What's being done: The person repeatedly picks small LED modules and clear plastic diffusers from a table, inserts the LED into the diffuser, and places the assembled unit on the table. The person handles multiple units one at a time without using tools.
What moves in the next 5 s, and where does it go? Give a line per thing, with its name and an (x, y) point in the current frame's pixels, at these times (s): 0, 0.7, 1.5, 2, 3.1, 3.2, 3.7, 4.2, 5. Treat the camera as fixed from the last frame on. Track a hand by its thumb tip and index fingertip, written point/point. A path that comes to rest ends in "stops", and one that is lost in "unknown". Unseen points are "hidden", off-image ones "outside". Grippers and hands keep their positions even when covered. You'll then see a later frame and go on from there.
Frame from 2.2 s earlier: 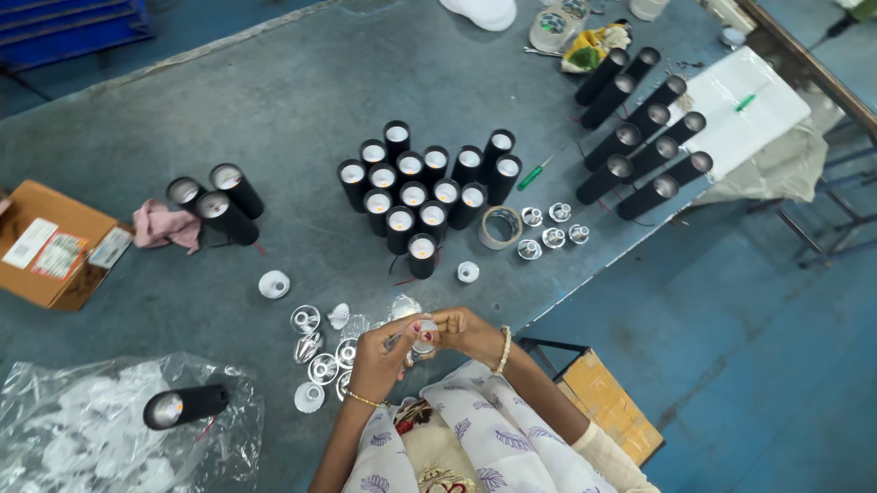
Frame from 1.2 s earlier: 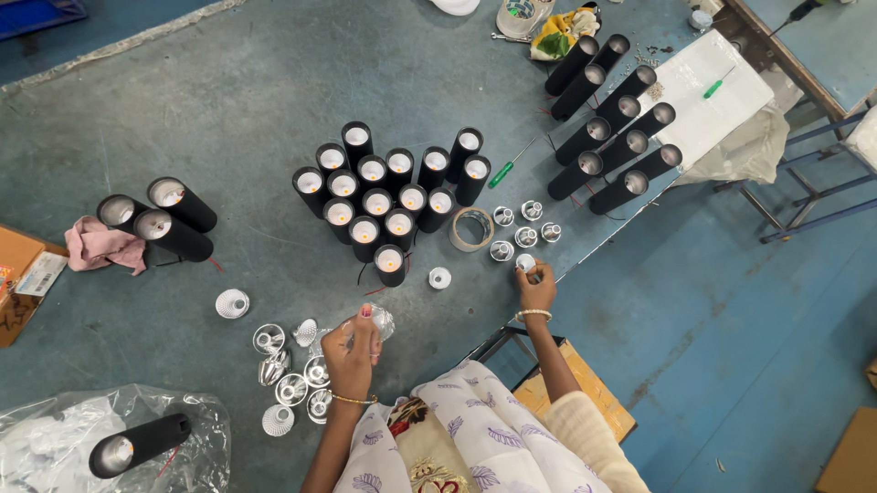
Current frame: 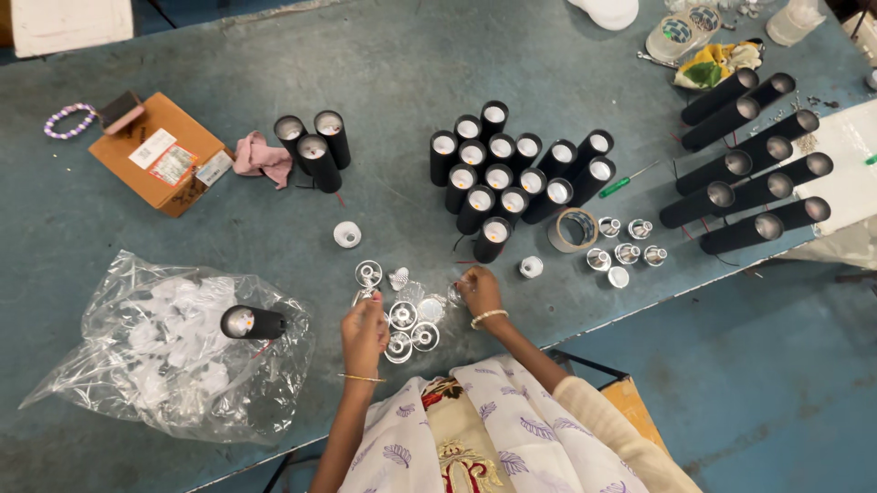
clear round diffuser lens: (456, 292) (443, 287) (439, 308) (439, 303) (447, 308) (452, 305) (557, 258) (536, 255) (543, 262)
left hand: (378, 300)/(384, 312) (423, 307)/(432, 305) (427, 322)/(429, 320) (431, 321)/(430, 318) (387, 307)/(390, 306) (379, 297)/(384, 299) (479, 278)/(475, 306) (516, 265)/(522, 273) (536, 267)/(530, 269)
right hand: (455, 283)/(465, 279) (463, 291)/(457, 291) (458, 309)/(454, 311) (453, 319)/(441, 308) (471, 304)/(464, 312) (477, 305)/(471, 311) (562, 263)/(566, 257) (545, 270)/(546, 263) (556, 266)/(555, 260)

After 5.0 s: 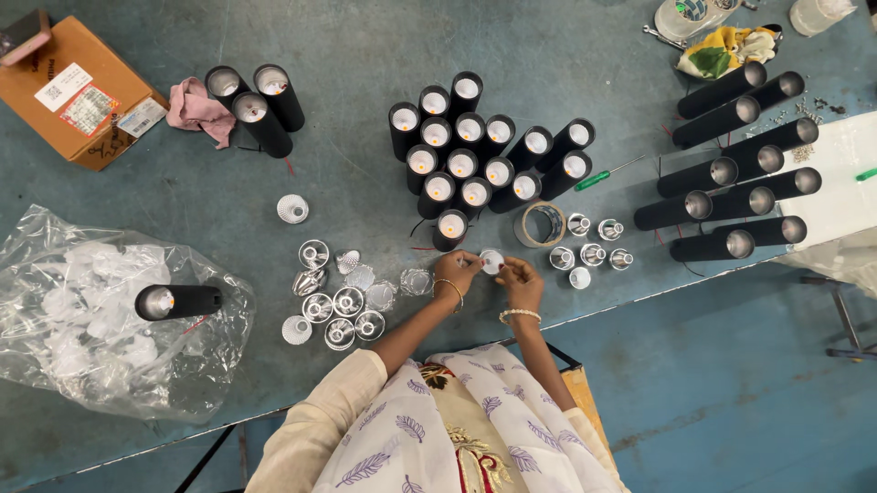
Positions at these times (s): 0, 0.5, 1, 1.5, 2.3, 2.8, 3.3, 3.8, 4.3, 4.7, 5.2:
small silver reflector cup: (491, 262) (475, 286) (378, 333) (352, 336) (348, 348) (341, 353) (347, 354) (338, 338) (341, 348) (330, 355) (335, 354)
clear round diffuser lens: (491, 260) (475, 286) (380, 331) (356, 332) (354, 345) (347, 349) (354, 350) (346, 333) (350, 342) stops
left hand: (483, 264)/(477, 264) (464, 288)/(462, 279) (366, 342)/(374, 316) (336, 351)/(342, 321) (335, 350)/(340, 331) (326, 354)/(338, 330) (336, 347)/(349, 329) (328, 349)/(328, 321) (330, 349)/(324, 330) (324, 357)/(335, 330) (327, 355)/(337, 330)
right hand: (504, 267)/(505, 259) (493, 287)/(489, 276) (390, 334)/(376, 317) (366, 332)/(360, 313) (359, 348)/(348, 328) (359, 361)/(340, 327) (359, 352)/(359, 335) (360, 327)/(355, 318) (361, 346)/(343, 322) (351, 341)/(335, 334) (359, 342)/(344, 327)

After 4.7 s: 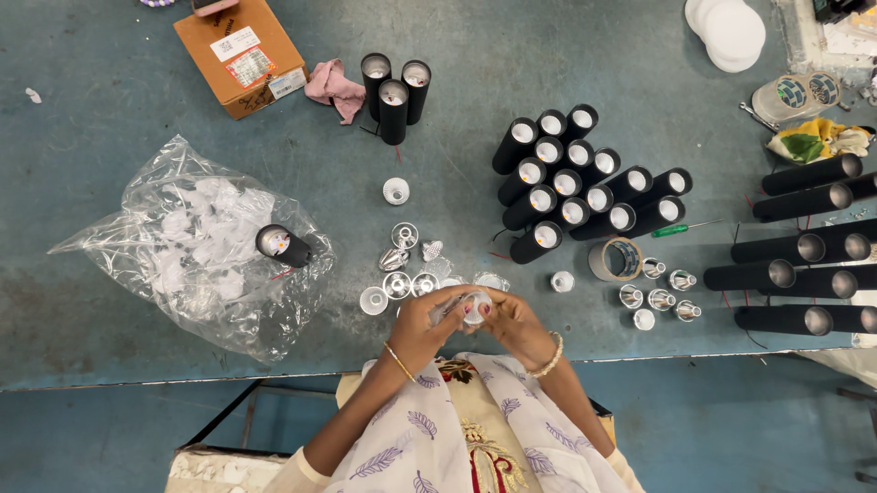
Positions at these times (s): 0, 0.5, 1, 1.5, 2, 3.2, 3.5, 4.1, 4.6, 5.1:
small silver reflector cup: (474, 308) (477, 310) (519, 327) (550, 326) (584, 300) (674, 321) stops
clear round diffuser lens: (474, 308) (475, 310) (500, 326) (523, 322) (556, 297) hidden hidden hidden hidden hidden
clear round diffuser lens: (489, 281) (489, 281) (489, 281) (489, 281) (489, 281) (489, 281) (494, 286) (496, 325) (501, 338) (498, 342)
left hand: (468, 309)/(476, 290) (471, 308)/(479, 290) (496, 314)/(509, 307) (520, 305)/(529, 298) (551, 287)/(555, 288) (445, 248)/(441, 289) (437, 256)/(439, 290) (496, 307)/(500, 313) (504, 332)/(505, 332) (500, 338)/(503, 340)
right hand: (482, 305)/(462, 298) (481, 311)/(466, 297) (507, 324)/(491, 307) (542, 315)/(515, 303) (564, 321)/(559, 294) (525, 297)/(534, 281) (508, 298)/(521, 284) (521, 322)/(516, 307) (526, 336)/(513, 319) (521, 346)/(508, 320)

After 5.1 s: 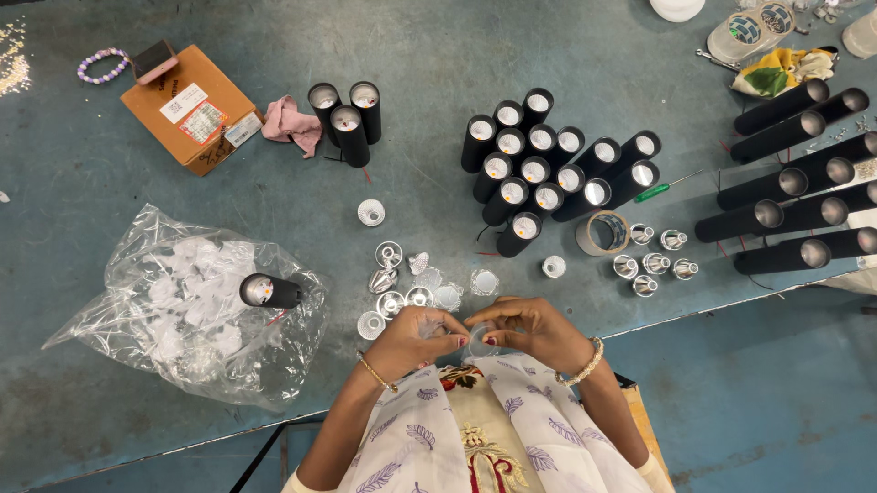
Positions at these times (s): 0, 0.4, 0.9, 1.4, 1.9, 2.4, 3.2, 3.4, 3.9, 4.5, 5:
clear round diffuser lens: (480, 340) (480, 340) (479, 339) (479, 338) (480, 340) (484, 336) (469, 310) (469, 313) (471, 293) (482, 299) (478, 293)
left hand: (462, 341)/(467, 342) (463, 347)/(465, 347) (464, 348)/(463, 347) (464, 345)/(465, 345) (464, 346)/(466, 344) (463, 343)/(466, 342) (464, 320)/(464, 316) (463, 317)/(463, 313) (453, 312)/(452, 309) (427, 295)/(431, 286) (472, 288)/(471, 295)
right hand: (484, 344)/(467, 322) (486, 347)/(467, 316) (485, 348)/(469, 314) (486, 344)/(470, 315) (485, 347)/(469, 317) (491, 340)/(479, 320) (482, 314)/(473, 304) (481, 315)/(466, 306) (493, 298)/(481, 301) (507, 301)/(498, 307) (504, 298)/(494, 299)

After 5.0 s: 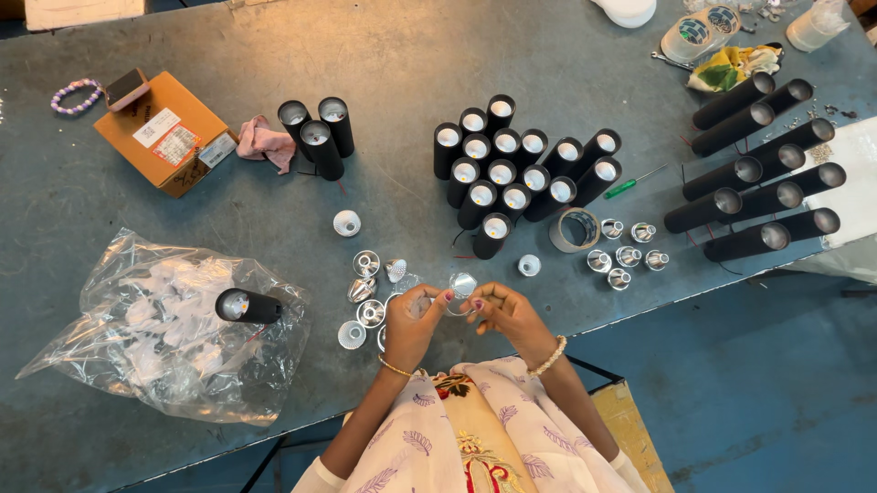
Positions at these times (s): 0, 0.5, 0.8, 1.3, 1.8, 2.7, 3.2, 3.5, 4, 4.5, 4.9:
small silver reflector cup: (529, 266) (529, 266) (529, 266) (529, 266) (531, 258) (529, 271) (499, 299) (492, 303) (491, 306) (492, 296) (487, 307)
clear round diffuser lens: (459, 300) (498, 283) (539, 267) (528, 263) (528, 265) (525, 278) (498, 302) (491, 303) (490, 304) (493, 295) (488, 305)
left hand: (449, 295)/(449, 302) (436, 285)/(455, 304) (481, 290)/(493, 295) (514, 263)/(512, 260) (518, 263)/(516, 262) (518, 277)/(520, 267) (492, 295)/(500, 282) (487, 295)/(496, 285) (483, 293)/(492, 285) (484, 305)/(487, 282) (475, 308)/(485, 289)
right hand: (481, 302)/(473, 304) (514, 293)/(511, 289) (540, 271)/(543, 270) (541, 276)/(545, 265) (538, 269)/(540, 265) (539, 280)/(532, 270) (505, 305)/(494, 288) (499, 307)/(492, 291) (498, 306)/(479, 294) (496, 292)/(482, 282) (497, 306)/(479, 290)

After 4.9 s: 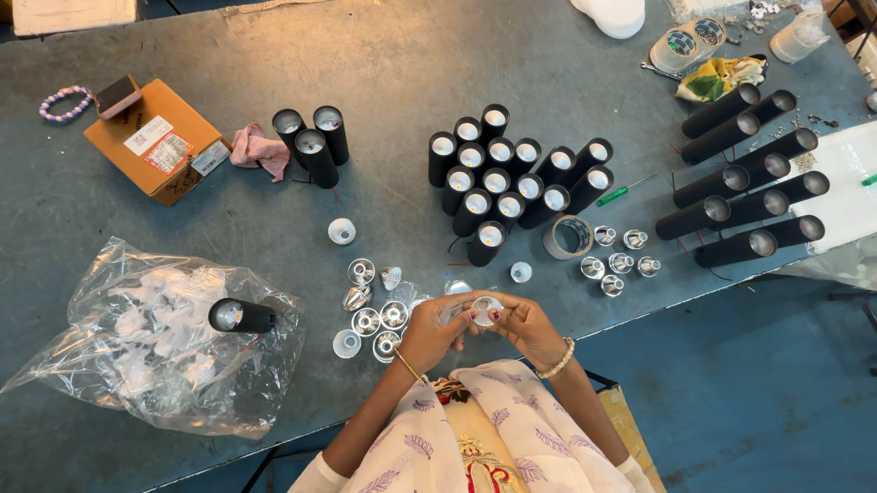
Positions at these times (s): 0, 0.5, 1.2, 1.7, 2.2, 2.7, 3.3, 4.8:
small silver reflector cup: (485, 312) (481, 295) (482, 308) (474, 321) (474, 309) (477, 320) (475, 321) (584, 287)
clear round diffuser lens: (485, 312) (481, 295) (482, 308) (474, 321) (474, 310) (477, 320) (477, 321) (585, 287)
left hand: (473, 314)/(482, 296) (479, 315)/(477, 281) (474, 317)/(485, 290) (470, 312)/(482, 303) (472, 311)/(479, 290) (473, 312)/(484, 298) (476, 309)/(482, 303) (454, 296)/(448, 316)
right hand: (494, 312)/(476, 297) (491, 294)/(472, 298) (486, 310)/(475, 302) (483, 321)/(462, 309) (484, 310)/(465, 307) (482, 315)/(466, 309) (479, 318)/(466, 304) (573, 287)/(589, 289)

